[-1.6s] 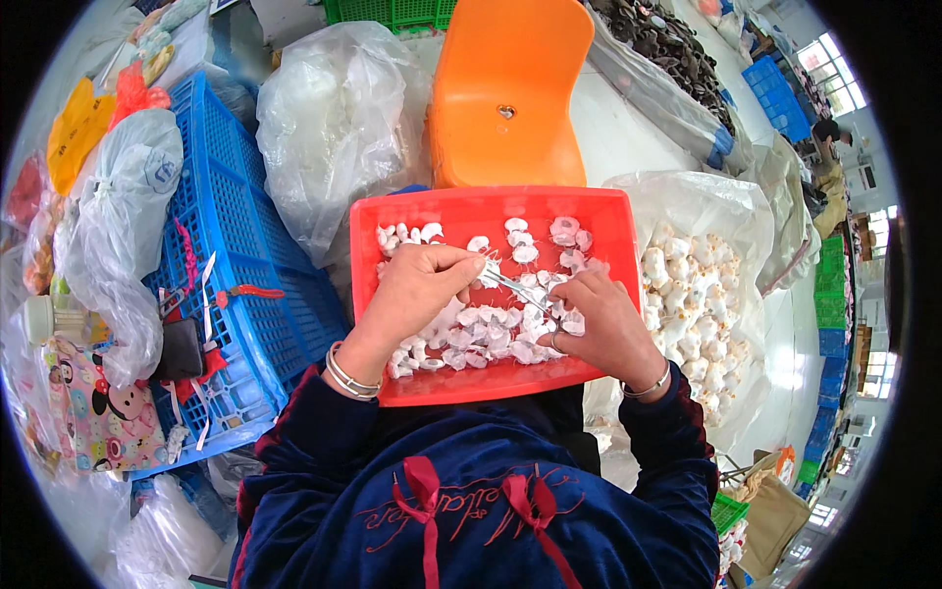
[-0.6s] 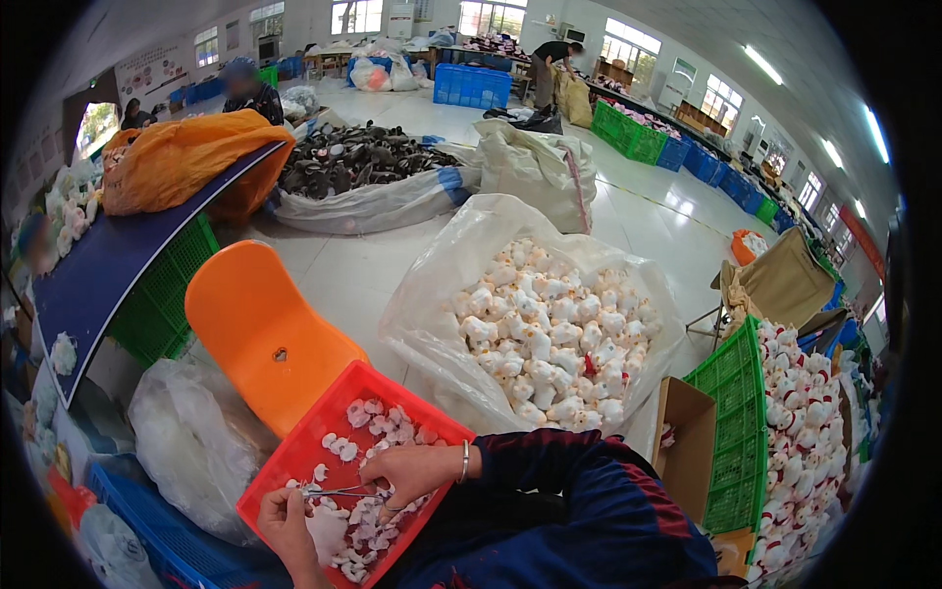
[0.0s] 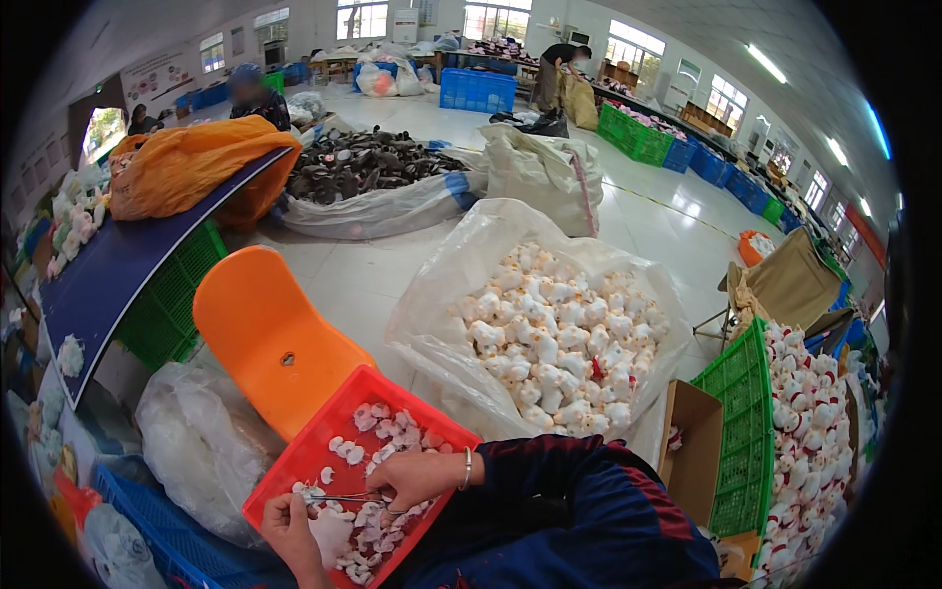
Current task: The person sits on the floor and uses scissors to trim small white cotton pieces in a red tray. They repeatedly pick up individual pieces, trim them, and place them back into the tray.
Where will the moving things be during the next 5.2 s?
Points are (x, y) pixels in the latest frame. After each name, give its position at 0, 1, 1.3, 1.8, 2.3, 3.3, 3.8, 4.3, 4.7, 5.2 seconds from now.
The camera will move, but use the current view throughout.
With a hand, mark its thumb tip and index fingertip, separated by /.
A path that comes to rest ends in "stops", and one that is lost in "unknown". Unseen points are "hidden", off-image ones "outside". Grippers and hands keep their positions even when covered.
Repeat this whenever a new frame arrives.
metal scissor-like forceps: (353, 498) (368, 490) (365, 490) (370, 492) (384, 483) (412, 480) (398, 470) (389, 479) stops
small white fabric piece: (311, 495) (323, 493) (322, 492) (320, 491) (340, 488) (365, 500) (354, 491) (340, 489) (334, 484) (339, 479)
left hand: (294, 494)/(297, 501) (310, 491)/(317, 488) (309, 490)/(316, 488) (318, 492)/(315, 488) (354, 502)/(335, 472) (347, 503)/(353, 500) (339, 486)/(351, 506) (320, 486)/(329, 485) (315, 486)/(327, 482) (326, 486)/(335, 481)
right hand: (389, 524)/(385, 496) (394, 515)/(390, 492) (397, 519)/(390, 490) (398, 524)/(384, 492) (415, 504)/(406, 481) (448, 488)/(442, 469) (436, 468)/(417, 455) (427, 492)/(412, 471) (417, 494)/(410, 475) (412, 506)/(406, 484)

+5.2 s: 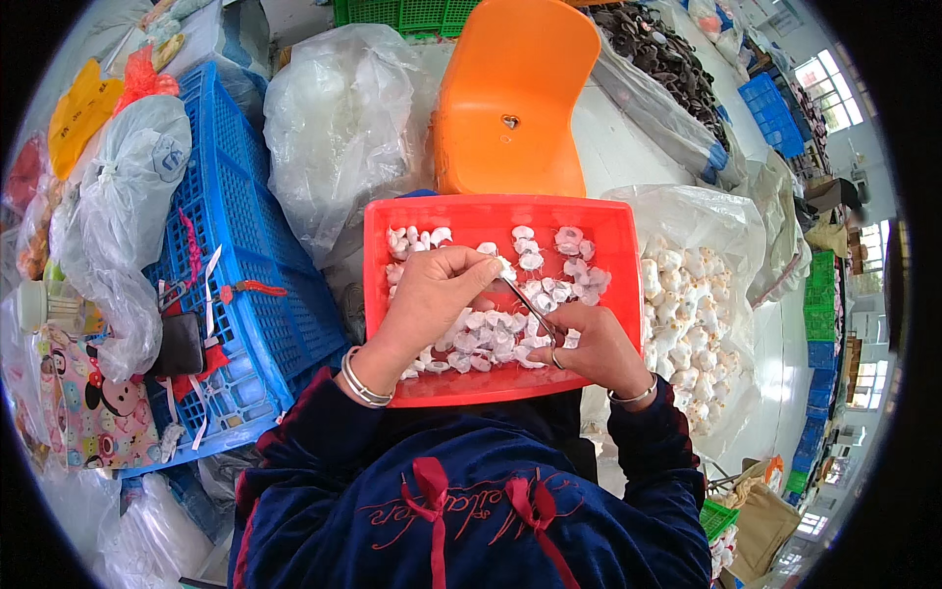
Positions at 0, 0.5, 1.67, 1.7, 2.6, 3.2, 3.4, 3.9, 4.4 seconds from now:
metal scissor-like forceps: (533, 309) (532, 308) (557, 355) (556, 355) (568, 355) (586, 341) (576, 342) (576, 334) (564, 319)
small white fabric piece: (503, 271) (505, 268) (513, 328) (511, 328) (508, 327) (539, 313) (528, 317) (528, 319) (534, 263)
left hand: (494, 267)/(500, 270) (492, 269)/(496, 268) (511, 329)/(505, 329) (512, 333)/(506, 331) (520, 343)/(526, 329) (485, 305)/(510, 277) (512, 319)/(537, 297) (525, 322)/(520, 319) (522, 272)/(526, 257)
right hand: (534, 358)/(548, 334) (524, 371)/(545, 331) (563, 392)/(579, 376) (563, 396)/(577, 378) (576, 393)/(582, 383) (598, 379)/(612, 366) (597, 375)/(610, 362) (610, 359)/(619, 351) (562, 366)/(578, 370)

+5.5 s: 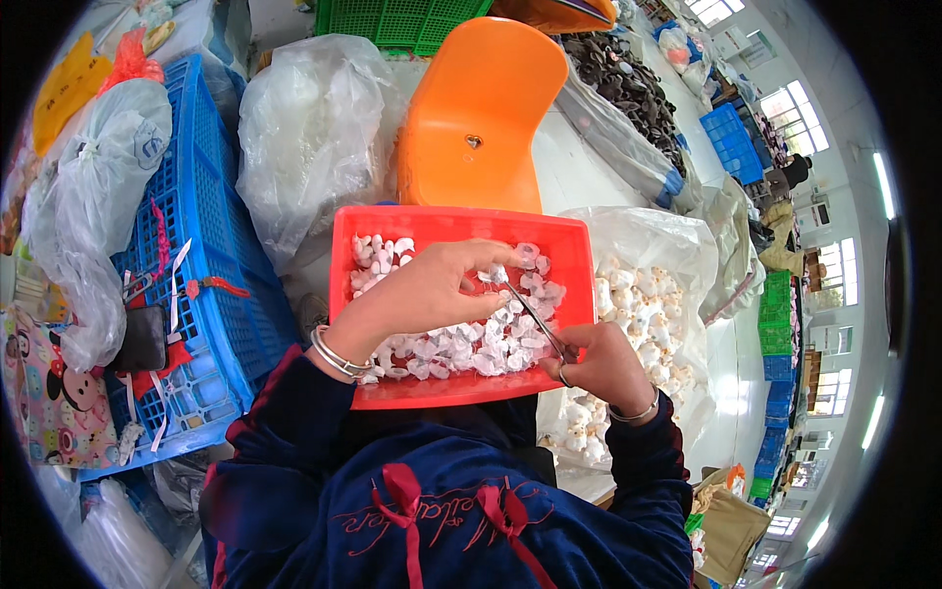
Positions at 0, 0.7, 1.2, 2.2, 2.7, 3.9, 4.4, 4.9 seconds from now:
metal scissor-like forceps: (539, 321) (571, 320) (555, 325) (550, 318) (494, 326) (479, 333) (472, 321) (473, 315)
small white fabric piece: (499, 278) (528, 277) (503, 285) (507, 287) (462, 274) (455, 282) (432, 266) (387, 322)
left hand: (500, 301)/(514, 263) (453, 260)/(468, 252) (507, 303)/(517, 293) (492, 290)/(495, 287) (458, 285)/(455, 285) (445, 279)/(449, 279) (427, 271)/(437, 264) (380, 314)/(383, 315)
right hand: (545, 364)/(562, 359) (576, 364)/(590, 357) (569, 366)/(587, 359) (559, 362)/(575, 349) (491, 377)/(512, 363) (470, 376)/(482, 356) (483, 368)/(493, 339) (503, 350)/(508, 312)

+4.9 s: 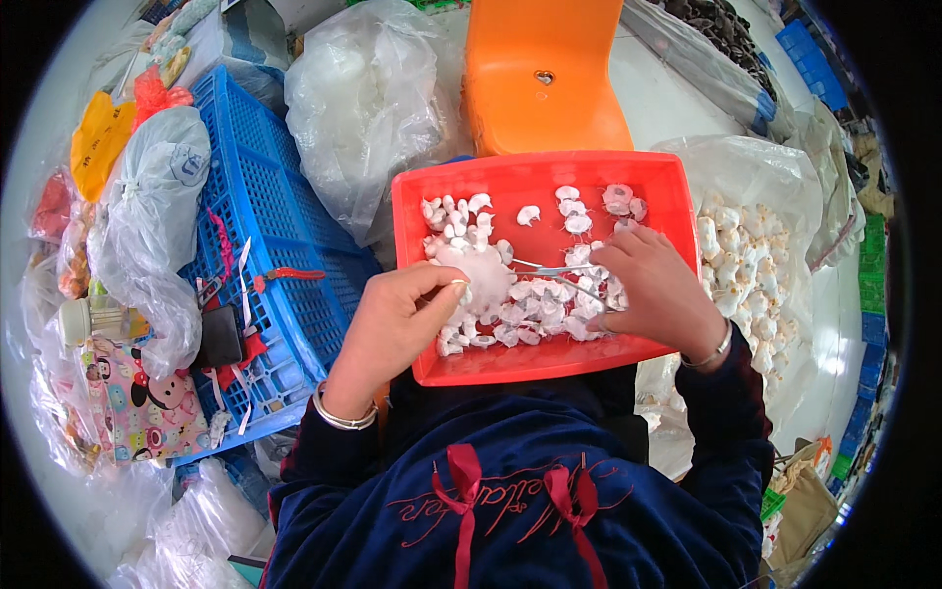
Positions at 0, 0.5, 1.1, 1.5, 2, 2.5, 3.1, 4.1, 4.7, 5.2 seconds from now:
metal scissor-like forceps: (559, 274) (557, 296) (539, 294) (583, 276) (588, 294) (588, 284) (592, 278) (591, 278) (585, 275) (581, 278)
small white fabric piece: (461, 292) (453, 232) (512, 229) (512, 239) (522, 269) (511, 259) (511, 258) (515, 253) (511, 251) (528, 261)
fluffy white cotton wad: (480, 274) (489, 270) (507, 286) (535, 253) (542, 289) (546, 264) (540, 266) (537, 275) (537, 264) (549, 268)
left hand: (452, 284)/(456, 284) (431, 225)/(454, 219) (489, 212)/(509, 212) (509, 239)/(517, 232) (527, 272)/(531, 271) (521, 263)/(527, 251) (521, 260)/(526, 255) (512, 253)/(521, 246) (509, 248)/(514, 247) (523, 258)/(527, 255)
right hand: (595, 313)/(598, 269) (576, 342)/(579, 307) (572, 339)/(573, 292) (610, 319)/(614, 288) (610, 327)/(608, 290) (612, 333)/(610, 284) (630, 324)/(626, 265) (622, 325)/(617, 281) (629, 321)/(627, 255) (622, 313)/(617, 276)

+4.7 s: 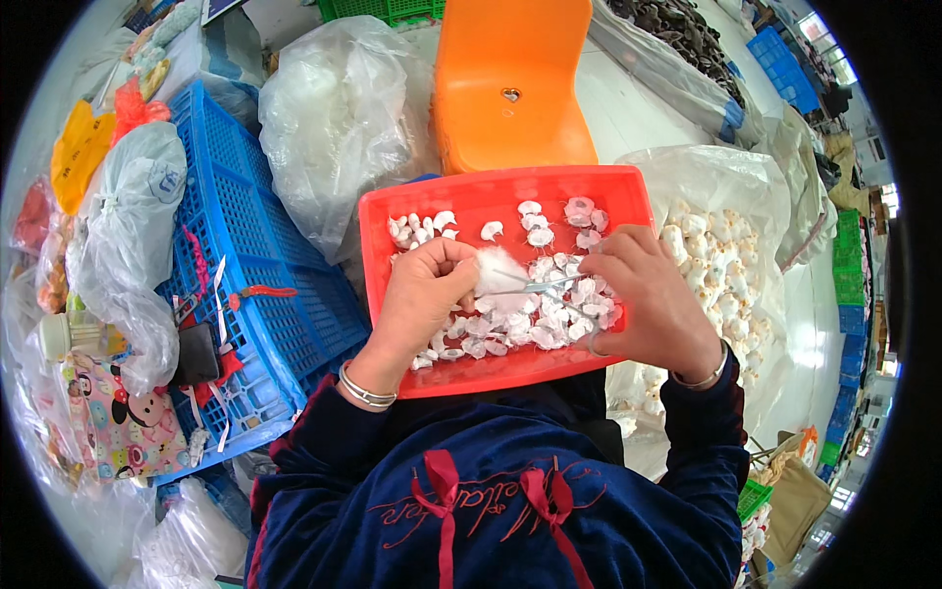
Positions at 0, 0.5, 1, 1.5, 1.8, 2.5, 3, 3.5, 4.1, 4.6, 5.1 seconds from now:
metal scissor-like forceps: (548, 287) (544, 290) (545, 286) (566, 282) (548, 283) (540, 275) (554, 295) (552, 296) (553, 302) (543, 293) (553, 273)
small white fabric piece: (475, 267) (492, 276) (484, 273) (480, 273) (485, 270) (482, 264) (488, 287) (484, 284) (498, 282) (479, 272) (470, 263)
fluffy white cotton wad: (500, 278) (511, 282) (505, 269) (506, 277) (505, 279) (503, 278) (508, 298) (505, 296) (506, 302) (492, 288) (482, 272)
left hand: (474, 263)/(479, 262) (487, 272)/(491, 270) (474, 267)/(483, 256) (483, 276)/(489, 267) (479, 272)/(489, 261) (472, 255)/(482, 258) (486, 288)/(497, 271) (481, 285)/(488, 277) (486, 283)/(492, 280) (472, 267)/(479, 269) (468, 261)/(477, 261)
right hand: (593, 329)/(588, 266) (586, 322)/(579, 286) (589, 325)/(583, 289) (593, 329)/(591, 277) (588, 329)/(585, 294) (590, 316)/(583, 275) (587, 328)/(581, 296) (592, 331)/(586, 287) (582, 336)/(580, 304) (584, 332)/(578, 281) (584, 327)/(579, 276)

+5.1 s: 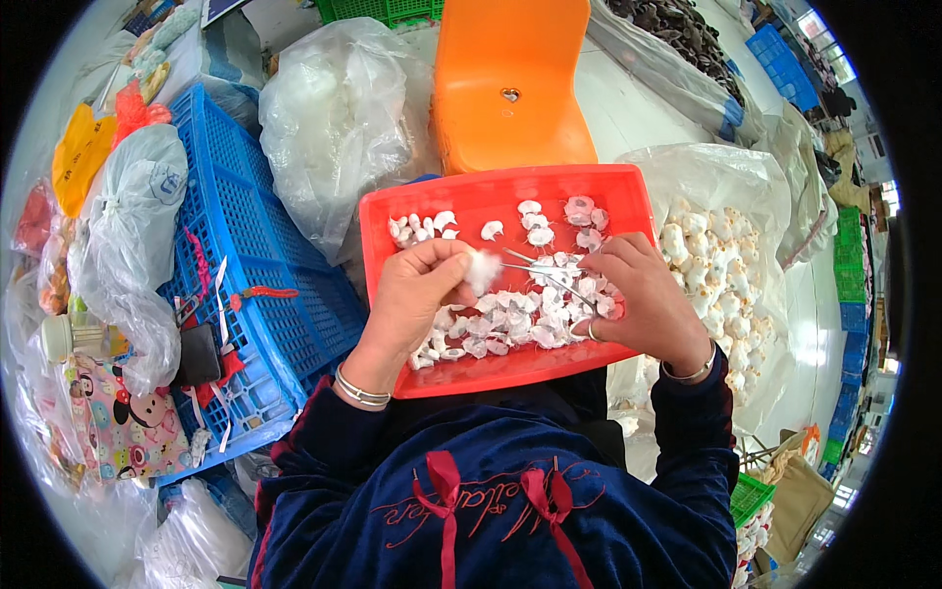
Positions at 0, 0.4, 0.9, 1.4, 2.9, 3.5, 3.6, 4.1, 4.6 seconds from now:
metal scissor-like forceps: (553, 272) (543, 282) (531, 280) (531, 292) (495, 271) (500, 260) stops
small white fabric piece: (471, 262) (484, 260) (483, 268) (486, 269) (468, 220) (458, 226) (458, 224) (459, 225) (451, 225)
left hand: (469, 261)/(478, 260) (474, 257)/(485, 253) (471, 264)/(481, 261) (474, 265)/(484, 256) (460, 235)/(462, 211) stops
right hand: (585, 326)/(579, 275) (574, 327)/(570, 293) (576, 323)/(568, 273) (564, 338)/(559, 304) (487, 325)/(505, 302) (529, 317)/(539, 271) (526, 317)/(537, 280) (513, 323)/(526, 290) (525, 322)/(532, 266)

